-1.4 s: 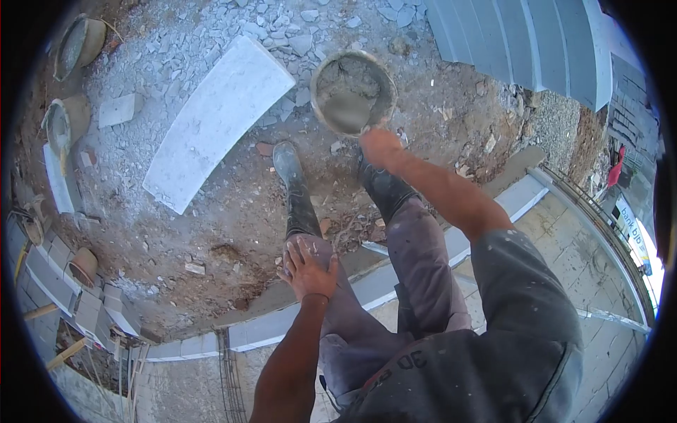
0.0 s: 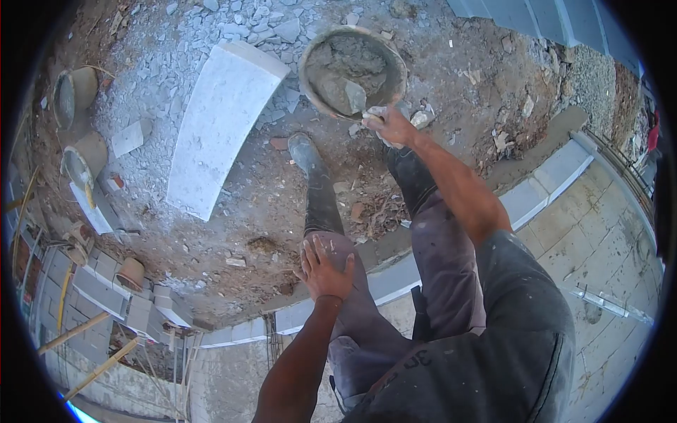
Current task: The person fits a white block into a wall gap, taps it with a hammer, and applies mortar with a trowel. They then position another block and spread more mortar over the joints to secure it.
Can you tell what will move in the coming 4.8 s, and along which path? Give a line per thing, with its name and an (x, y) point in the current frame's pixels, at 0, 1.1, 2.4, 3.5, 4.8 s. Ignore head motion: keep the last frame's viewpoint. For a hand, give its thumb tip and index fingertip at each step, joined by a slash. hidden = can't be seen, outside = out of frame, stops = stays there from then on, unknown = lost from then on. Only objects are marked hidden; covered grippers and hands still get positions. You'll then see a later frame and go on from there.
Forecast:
mortar trowel: (360, 105) (371, 100) (408, 118) (220, 421) (189, 391)
left hand: (350, 259)/(314, 238) (349, 253)/(307, 231) (363, 246)/(311, 231) (330, 359)/(331, 352) (238, 369)/(238, 366)
right hand: (365, 124)/(370, 125) (377, 117)/(383, 111) (440, 157)/(434, 141) outside (190, 393)/(190, 392)

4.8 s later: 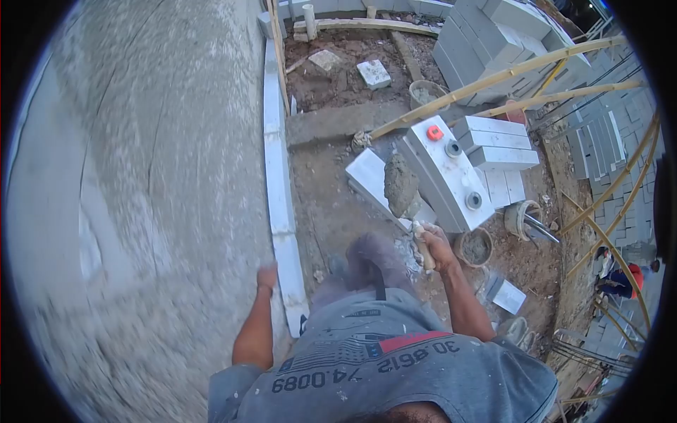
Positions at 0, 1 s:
mortar trowel: (407, 206) (332, 4)
left hand: (274, 267)/(274, 262) (262, 107)/(261, 116)
right hand: (417, 234)/(412, 231) (336, 7)/(334, 9)

